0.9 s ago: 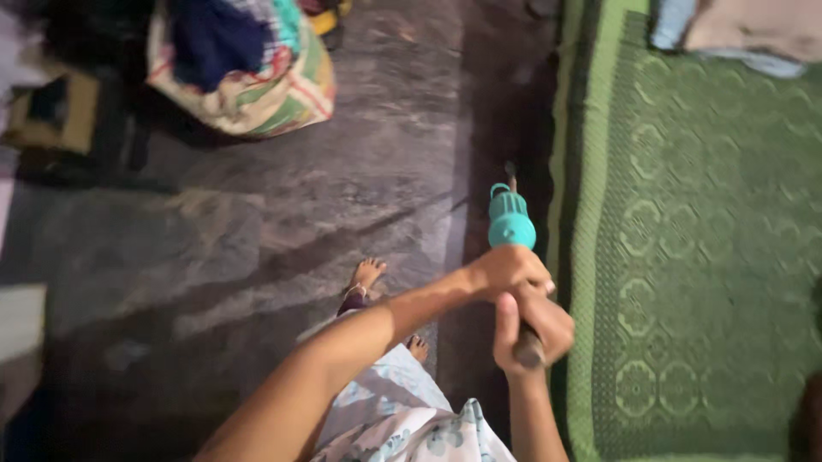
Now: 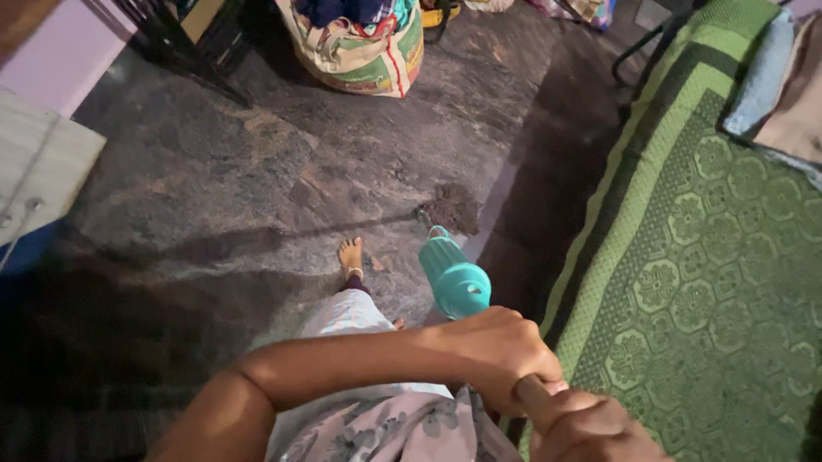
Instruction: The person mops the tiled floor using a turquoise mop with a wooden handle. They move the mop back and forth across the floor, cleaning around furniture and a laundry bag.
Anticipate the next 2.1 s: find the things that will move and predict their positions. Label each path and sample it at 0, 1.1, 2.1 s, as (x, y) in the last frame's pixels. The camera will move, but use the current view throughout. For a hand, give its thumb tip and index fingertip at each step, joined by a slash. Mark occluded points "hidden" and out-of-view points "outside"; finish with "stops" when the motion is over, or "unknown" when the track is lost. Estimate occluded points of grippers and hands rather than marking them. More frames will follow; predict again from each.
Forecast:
turquoise mop with wooden handle: (457, 282) (477, 125) (494, 161)
left hand: (553, 396)/(527, 392) (594, 148)/(566, 170) (668, 199)/(649, 198)
right hand: (570, 383)/(581, 404) (638, 257)/(670, 217) (683, 184)/(767, 185)

